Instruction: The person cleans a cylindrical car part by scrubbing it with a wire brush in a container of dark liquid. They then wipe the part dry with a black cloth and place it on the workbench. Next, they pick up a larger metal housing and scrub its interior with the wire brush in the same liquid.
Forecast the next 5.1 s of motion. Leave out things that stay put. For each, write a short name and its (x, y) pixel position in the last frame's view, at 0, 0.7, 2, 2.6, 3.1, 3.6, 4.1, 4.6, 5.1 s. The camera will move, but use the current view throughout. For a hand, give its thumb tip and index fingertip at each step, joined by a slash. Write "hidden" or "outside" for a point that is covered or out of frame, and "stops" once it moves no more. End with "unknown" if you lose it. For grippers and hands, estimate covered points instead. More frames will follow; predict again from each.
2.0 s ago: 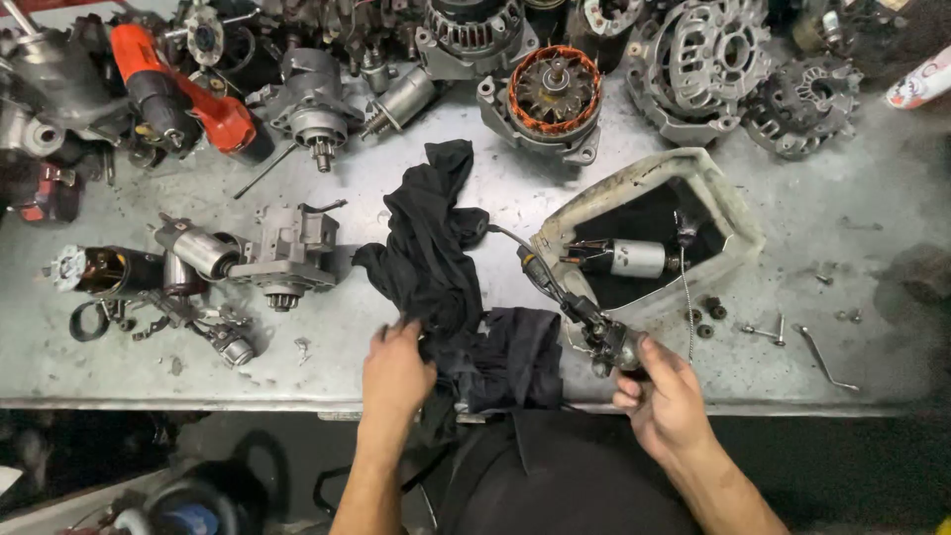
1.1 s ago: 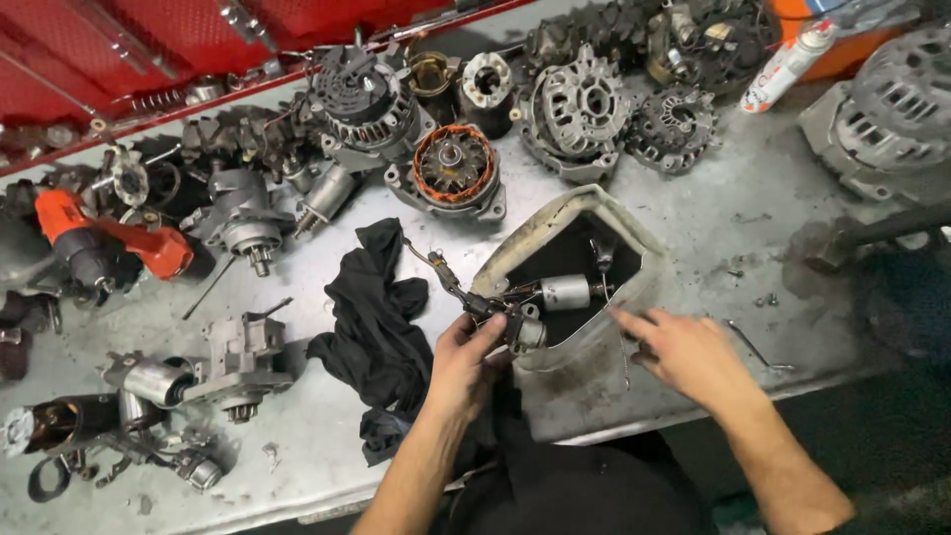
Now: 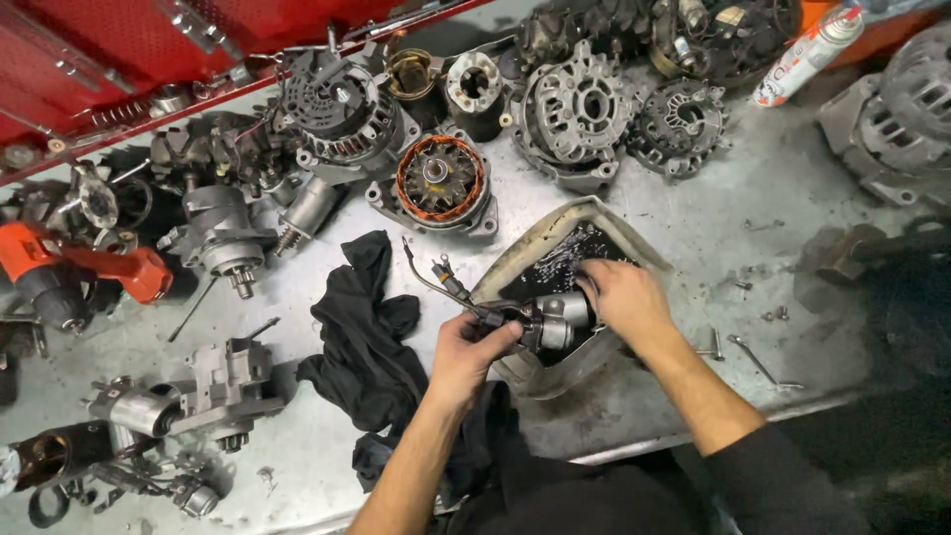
small cylindrical car part with wires: (523, 327) (519, 318) (530, 301) (525, 307) (533, 299) (535, 299) (539, 306) (532, 303) (526, 308)
wire brush with long looped handle: (597, 282) (636, 322) (649, 348) (608, 364) (617, 364) (639, 347) (672, 318) (637, 339) (605, 268)
left hand: (515, 328)/(515, 315) (521, 319)/(516, 307) (504, 294)/(511, 294) (509, 295)/(516, 304) (506, 294)/(512, 302) (509, 298)/(514, 299) (515, 302)/(523, 305) (508, 302)/(511, 309) (506, 307)/(512, 310)
right hand: (581, 283)/(585, 268) (601, 320)/(591, 299) (598, 326)/(602, 306) (585, 347)/(579, 329) (597, 350)/(586, 329) (591, 341)/(598, 320) (621, 303)/(632, 286) (595, 326)/(597, 307) (623, 287)/(621, 277)

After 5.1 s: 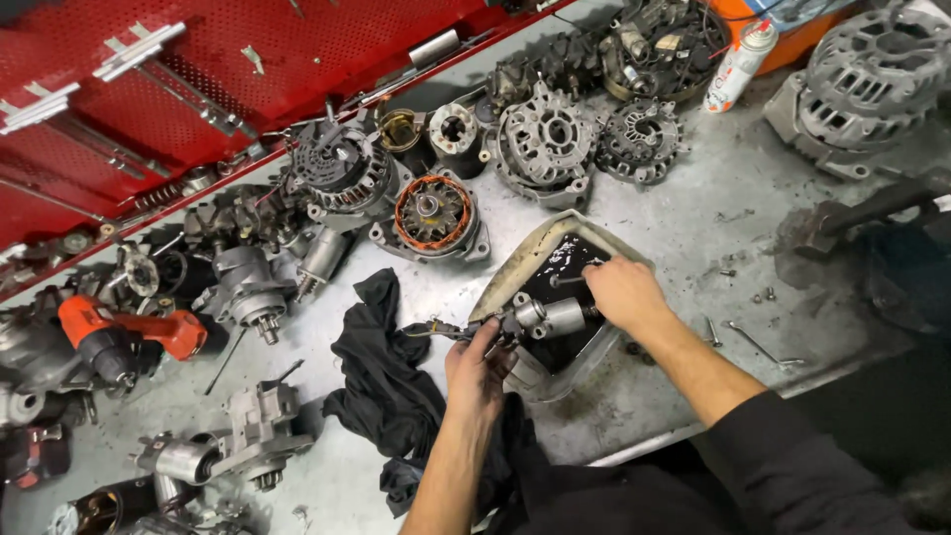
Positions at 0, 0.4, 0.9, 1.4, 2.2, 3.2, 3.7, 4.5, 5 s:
small cylindrical car part with wires: (508, 321) (503, 323) (504, 319) (495, 321) (498, 325) (506, 361) (483, 360) (484, 355) (495, 354)
wire brush with long looped handle: (582, 278) (612, 303) (599, 329) (630, 309) (598, 302) (603, 281) (583, 264) (621, 284) (621, 288)
left hand: (489, 322)/(497, 325) (485, 323)/(492, 329) (486, 318)/(492, 323) (498, 322)/(498, 318) (508, 336)/(500, 323) (503, 379)/(498, 361) (503, 378)/(481, 355) (499, 374)/(479, 349) (507, 369)/(489, 350)
right hand: (599, 292)/(596, 283) (558, 305)/(560, 288) (554, 325)/(552, 308) (576, 318)/(575, 299) (565, 319)/(558, 302) (562, 319)/(554, 303) (582, 277)/(579, 258) (576, 315)/(576, 294) (569, 326)/(566, 304)

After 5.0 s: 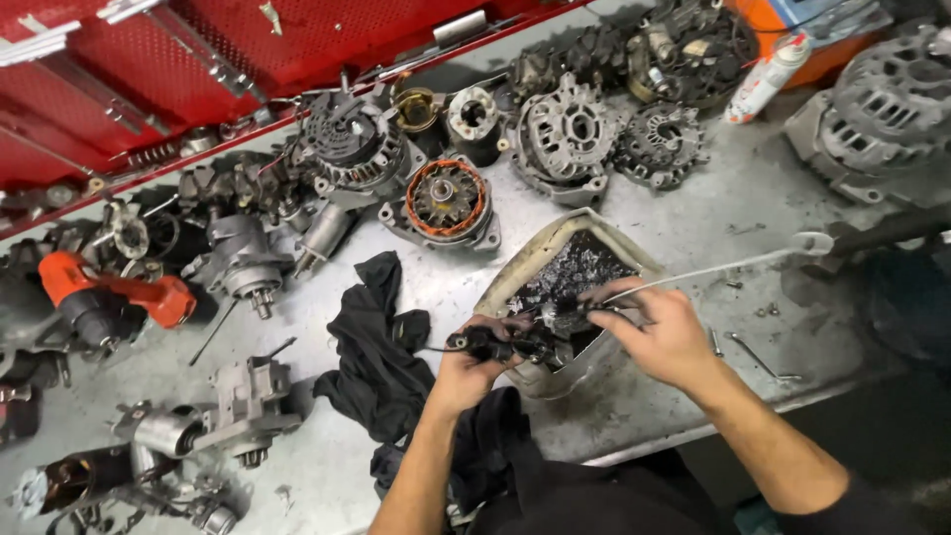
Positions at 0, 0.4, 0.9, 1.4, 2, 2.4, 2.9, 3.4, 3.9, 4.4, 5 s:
small cylindrical car part with wires: (510, 343) (521, 338) (524, 336) (519, 335) (516, 322) (515, 315) (517, 313) (514, 311) (510, 308) (504, 304) (511, 300)
wire brush with long looped handle: (646, 287) (627, 305) (635, 299) (647, 279) (646, 315) (616, 321) (639, 336) (615, 340) (611, 277) (622, 321) (594, 349)
left hand: (519, 360)/(504, 339) (522, 354)/(507, 334) (532, 355)/(512, 332) (522, 351)/(502, 325) (516, 330)/(492, 316) (512, 320)/(490, 310) (505, 313)/(486, 310) (494, 310)/(483, 310) (489, 309)/(478, 307) (481, 305)/(475, 313) (490, 303)/(481, 305)
right hand: (590, 321)/(587, 299) (590, 336)/(591, 314) (599, 331)/(596, 308) (605, 312)/(601, 294) (595, 315)/(594, 295) (576, 328)/(577, 310) (586, 323)/(590, 308) (575, 340)/(572, 323) (593, 274)/(597, 264) (584, 305)/(586, 293) (556, 329)/(560, 320)

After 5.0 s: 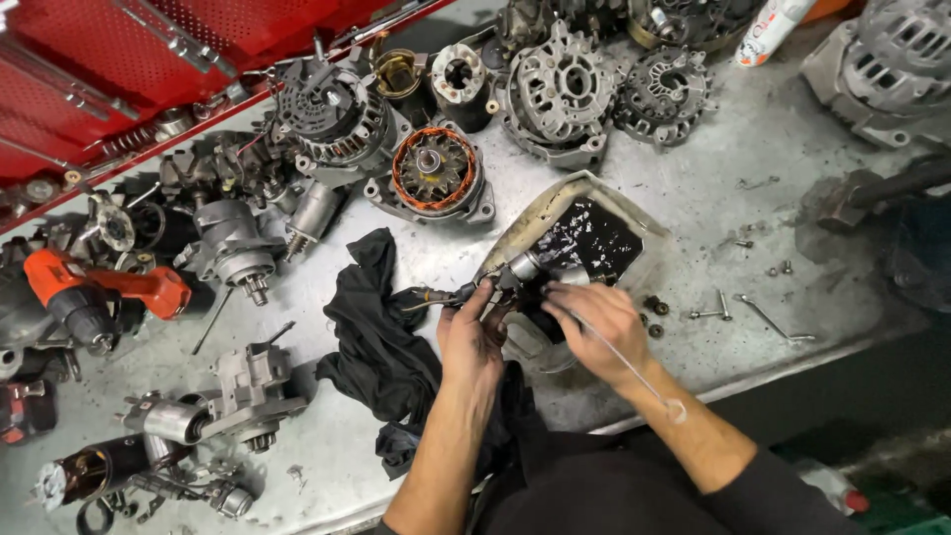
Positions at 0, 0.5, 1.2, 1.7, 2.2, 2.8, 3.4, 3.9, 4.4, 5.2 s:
small cylindrical car part with wires: (505, 278) (508, 281) (508, 290) (511, 326) (419, 351) (357, 408) (372, 421) (366, 428) (349, 434) (339, 435)
wire brush with long looped handle: (591, 330) (611, 304) (625, 281) (600, 287) (586, 313) (580, 291) stops
dark grey-black wiping cloth: (431, 434) (431, 434) (431, 434) (431, 434) (431, 434) (356, 520) outside outside outside outside
left hand: (484, 283)/(474, 284) (485, 284)/(473, 285) (485, 293)/(483, 291) (527, 351)/(505, 315) (434, 364)/(408, 338) (370, 417)/(339, 408) (377, 429)/(347, 416) (371, 442)/(346, 424) (377, 446)/(347, 432) (352, 448)/(315, 440)
right hand: (552, 309)/(555, 299) (565, 297)/(570, 286) (593, 268)/(598, 257) (619, 261)/(607, 258) (618, 306)/(591, 291) (481, 427)/(496, 414) (462, 425)/(445, 392) (460, 418)/(434, 419) (422, 403)/(413, 378) (444, 410)/(426, 406)

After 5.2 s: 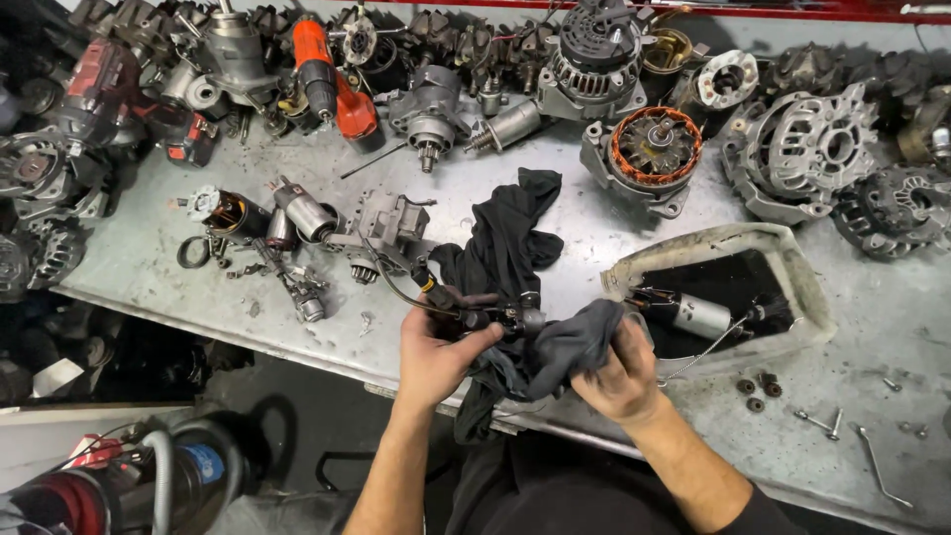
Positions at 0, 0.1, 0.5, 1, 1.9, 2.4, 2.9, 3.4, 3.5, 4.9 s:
small cylindrical car part with wires: (490, 314) (493, 316) (492, 320) (537, 331) (532, 317) (540, 318) (571, 319) (603, 328) (598, 339) (582, 342)
dark grey-black wiping cloth: (557, 352) (560, 346) (539, 375) (551, 365) (531, 356) (547, 364) (566, 372) (592, 392) (592, 409) (523, 377)
left hand: (495, 330)/(469, 305) (501, 332)/(476, 307) (511, 343)/(492, 309) (516, 388)/(514, 360) (513, 337)/(527, 329) (525, 356)/(529, 328) (536, 335)/(539, 329) (577, 379)/(573, 343) (561, 377)/(557, 344) (540, 372)/(546, 349)
right hand: (577, 351)/(587, 334) (553, 347)/(588, 317) (522, 359)/(523, 338) (579, 341)/(565, 331) (556, 340)/(544, 319) (561, 334)/(552, 318) (596, 358)/(598, 324) (604, 358)/(598, 333) (592, 376)/(585, 350) (570, 370)/(602, 333)

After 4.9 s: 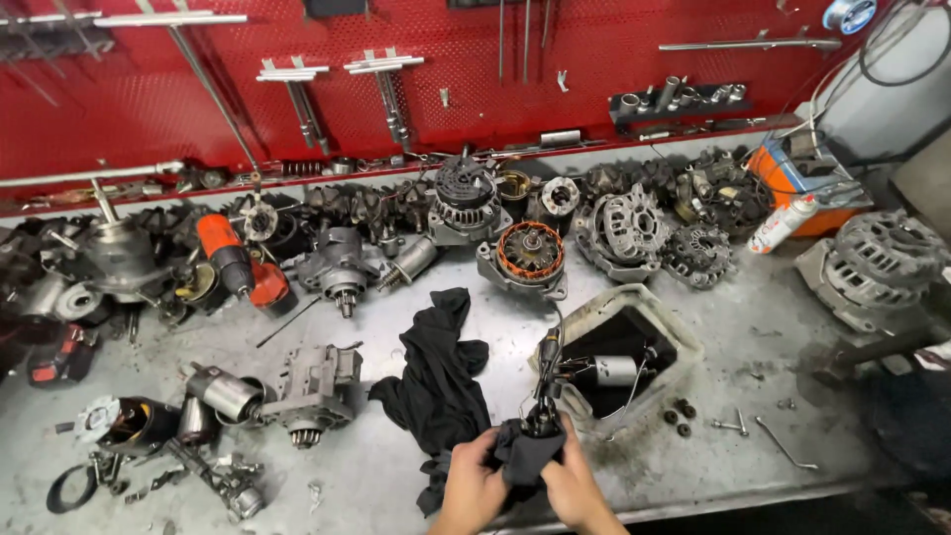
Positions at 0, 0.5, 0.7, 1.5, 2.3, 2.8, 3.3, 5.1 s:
small cylindrical car part with wires: (542, 418) (538, 419) (531, 414) (524, 416) (527, 419) (560, 445) (572, 458) (730, 324)
left hand: (522, 456)/(519, 433) (510, 459)/(511, 421) (496, 458)/(502, 420) (525, 478)/(527, 447) (507, 450)/(518, 443) (497, 475)/(507, 455) (491, 483)/(482, 475) unknown
right hand: (539, 452)/(551, 407) (531, 451)/(533, 419) (538, 450)/(536, 421) (517, 458)/(518, 425) (526, 455)/(528, 415) (541, 463)/(548, 436) (578, 432)/(547, 448) (605, 384)/(601, 355)

